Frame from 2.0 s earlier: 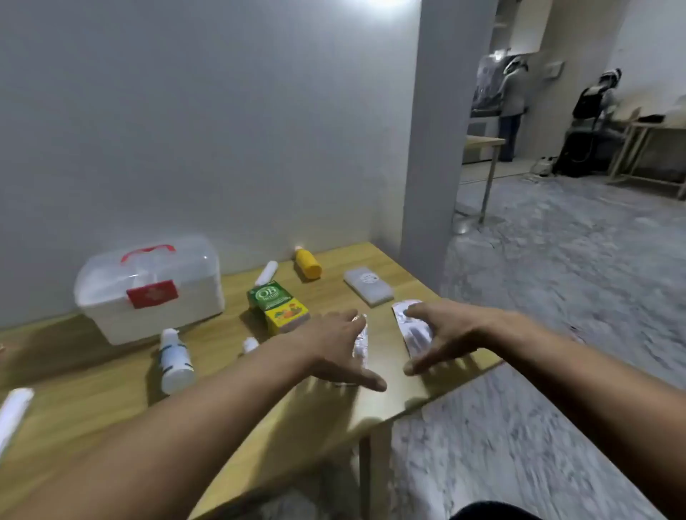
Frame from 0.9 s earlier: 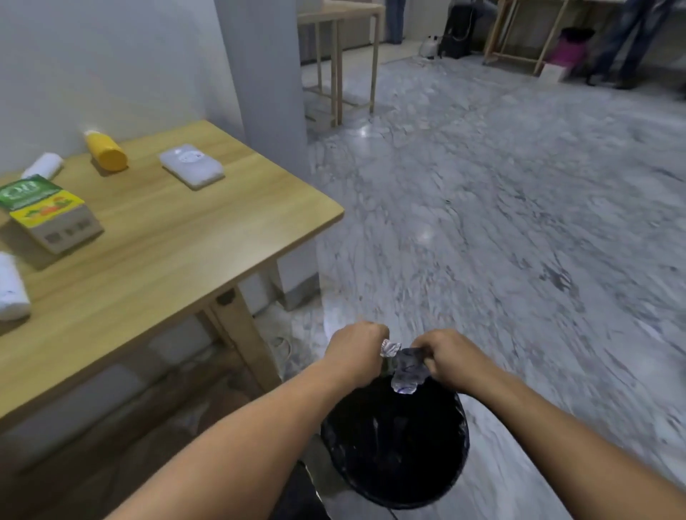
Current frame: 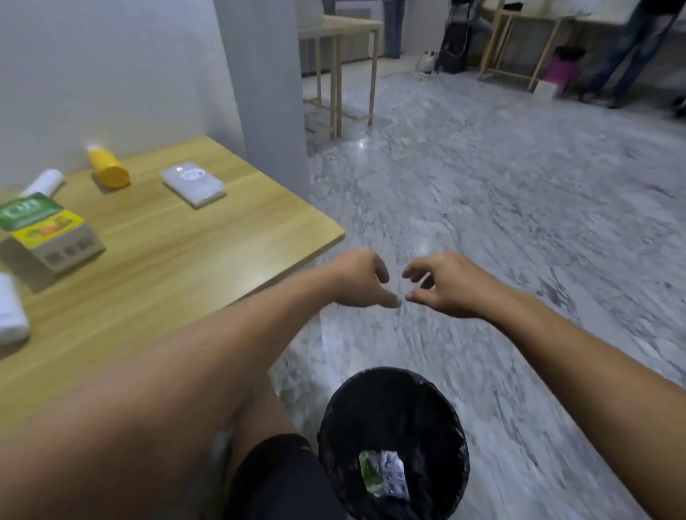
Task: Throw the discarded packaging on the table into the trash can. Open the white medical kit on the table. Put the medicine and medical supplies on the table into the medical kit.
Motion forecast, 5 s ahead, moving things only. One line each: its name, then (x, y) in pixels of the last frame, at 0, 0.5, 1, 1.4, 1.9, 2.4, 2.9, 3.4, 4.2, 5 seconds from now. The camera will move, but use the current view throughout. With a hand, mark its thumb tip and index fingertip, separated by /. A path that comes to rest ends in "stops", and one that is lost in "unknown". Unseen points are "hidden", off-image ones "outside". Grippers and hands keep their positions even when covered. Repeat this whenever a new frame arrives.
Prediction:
green and yellow medicine box: (49, 233) (49, 233) (49, 233) (49, 233) (49, 233) (49, 233) (49, 233) (49, 233) (49, 233) outside
left hand: (404, 301)/(386, 279) (179, 230)/(157, 211) outside outside outside outside outside outside outside outside
right hand: (404, 296)/(403, 277) (227, 193)/(218, 171) outside outside outside outside outside outside outside outside

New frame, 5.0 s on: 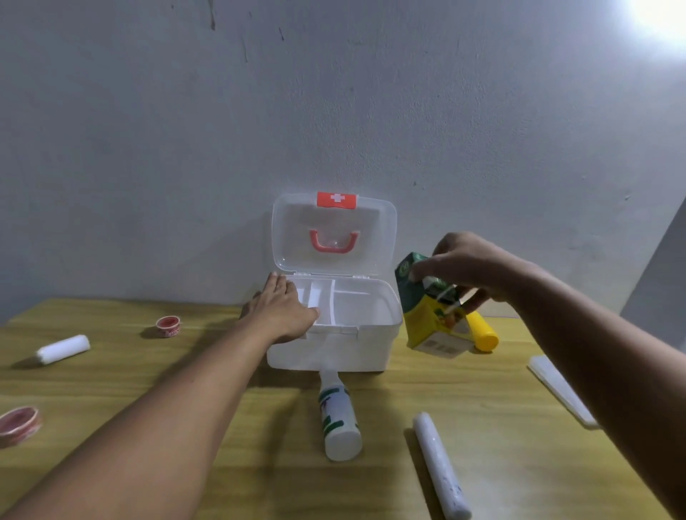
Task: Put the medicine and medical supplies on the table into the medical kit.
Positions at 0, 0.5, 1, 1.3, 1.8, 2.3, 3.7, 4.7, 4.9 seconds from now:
green and yellow medicine box: (432, 306) (383, 299) (360, 306) (347, 313) (341, 312) (351, 318) stops
flat clear plastic packet: (564, 390) (564, 390) (564, 390) (564, 390) (564, 390) hidden (499, 311) (342, 308) (342, 306)
left hand: (314, 304)/(287, 274) (318, 302)/(289, 273) (296, 284)/(275, 269) (301, 299)/(270, 275) (301, 302)/(271, 277) (347, 298)/(316, 274) (366, 302)/(336, 284) (294, 297)/(283, 284) (290, 299)/(287, 290)
right hand: (410, 278)/(429, 274) (352, 300)/(359, 279) (358, 318)/(365, 296) (352, 323)/(350, 301) (347, 325)/(352, 313) (429, 283)/(424, 279) (469, 320)/(500, 312) (343, 324)/(354, 299) (339, 321)/(353, 300)

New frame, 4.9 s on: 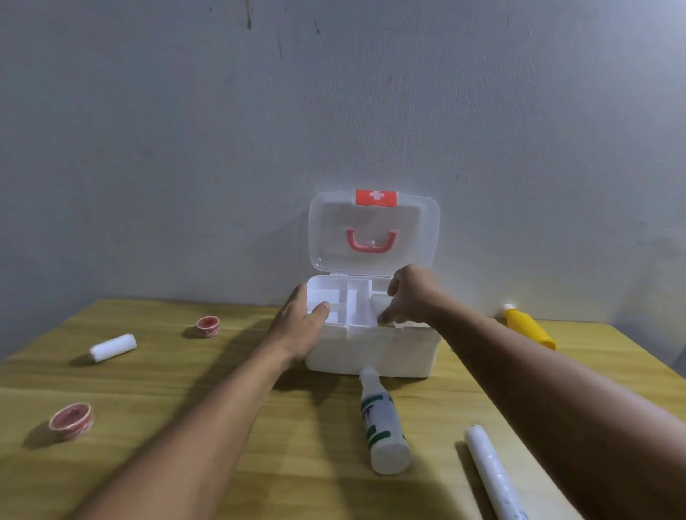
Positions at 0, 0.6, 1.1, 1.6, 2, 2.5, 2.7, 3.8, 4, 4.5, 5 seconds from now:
white bottle with green label: (383, 423) (383, 423) (413, 430) (418, 280) (387, 305) stops
yellow bottle with white cap: (528, 327) (528, 327) (528, 327) (528, 327) (528, 327) (528, 327) (528, 327) (489, 292) (444, 276) (415, 310) (413, 306)
left hand: (328, 300)/(323, 290) (346, 301)/(314, 277) (350, 323)/(312, 288) (350, 313)/(308, 287) (350, 313)/(307, 289) (349, 312)/(309, 284) (379, 306)/(339, 273) (387, 311)/(344, 288) stops
right hand: (378, 322)/(391, 301) (409, 355)/(424, 353) (393, 428)/(414, 419) (404, 278)/(422, 234) (380, 311)/(387, 287) (402, 299)/(408, 281) (489, 301)/(492, 301) (480, 300)/(491, 250) (433, 281)/(447, 235) (409, 307)/(410, 288) (457, 330)/(466, 334)

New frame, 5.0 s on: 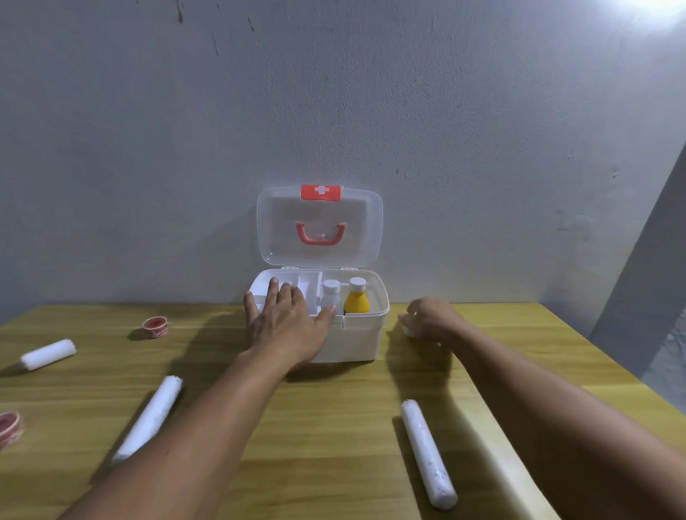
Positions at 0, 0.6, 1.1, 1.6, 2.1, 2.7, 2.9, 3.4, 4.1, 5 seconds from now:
medium white bandage roll: (411, 326) (457, 424) (426, 395) (359, 283) hidden hidden hidden hidden hidden hidden
long white bandage roll: (429, 454) (429, 454) (402, 386) (355, 283) (352, 294) (349, 306) stops
long white bandage roll: (148, 419) (148, 419) (148, 419) (148, 419) (148, 419) (140, 425) (137, 427) (81, 427) (98, 399) (301, 271)
left hand: (329, 301)/(292, 282) (327, 294)/(292, 275) (308, 331)/(307, 297) (308, 338)/(306, 296) (309, 340)/(306, 295) (212, 364)/(196, 333) (163, 412)/(119, 410) (87, 428)/(88, 422) (92, 418)/(92, 409) (298, 281)/(283, 278)
right hand: (402, 316)/(412, 319) (440, 396)/(418, 386) (385, 363)/(394, 347) (349, 262)/(372, 240) (356, 291)/(364, 305) (338, 320)/(349, 284) (338, 323)/(356, 277) (339, 325)/(360, 277) stops

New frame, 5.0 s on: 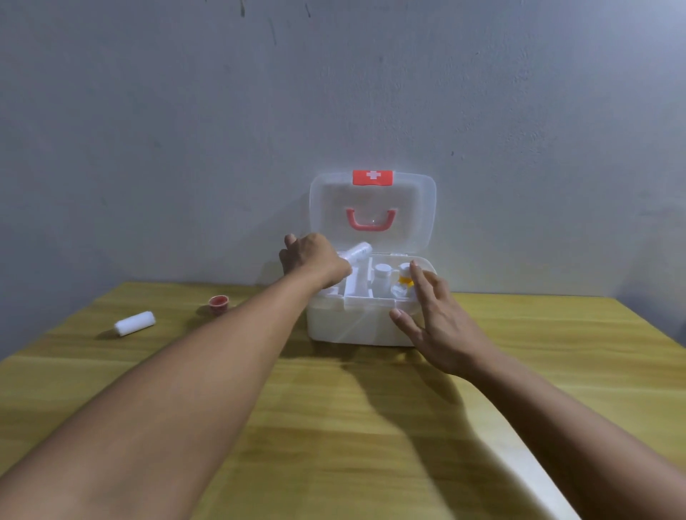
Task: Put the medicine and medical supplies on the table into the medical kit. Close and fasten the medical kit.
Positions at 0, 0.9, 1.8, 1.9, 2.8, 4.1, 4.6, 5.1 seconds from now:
long white bandage roll: (352, 256) (355, 280) (355, 280) (355, 280) (355, 280) (355, 280) (355, 280) hidden
short white bandage roll: (135, 323) hidden (242, 304) (262, 286) (326, 258) hidden hidden hidden
left hand: (349, 266)/(334, 262) (161, 323)/(161, 307) (250, 306)/(249, 302) (269, 289)/(267, 283) (331, 261)/(330, 255) (334, 273)/(317, 257) (362, 312)/(321, 257) (306, 244)/(293, 233)
right hand: (392, 308)/(412, 259) (389, 303)/(407, 263) (391, 304)/(406, 264) (390, 303)/(406, 261) (391, 303)/(409, 261) (386, 221)/(407, 198) (388, 171)/(379, 171) (382, 270)/(372, 273)

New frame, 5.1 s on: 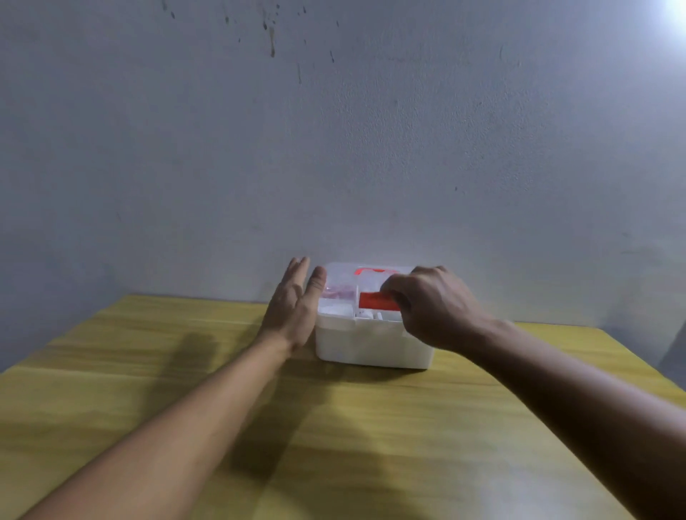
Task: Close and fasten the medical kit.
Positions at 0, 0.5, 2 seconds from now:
left hand: (324, 267)/(308, 255) (361, 328)/(340, 276) (357, 323)/(351, 275)
right hand: (394, 295)/(384, 296) (386, 335)/(399, 281) (408, 321)/(400, 273)

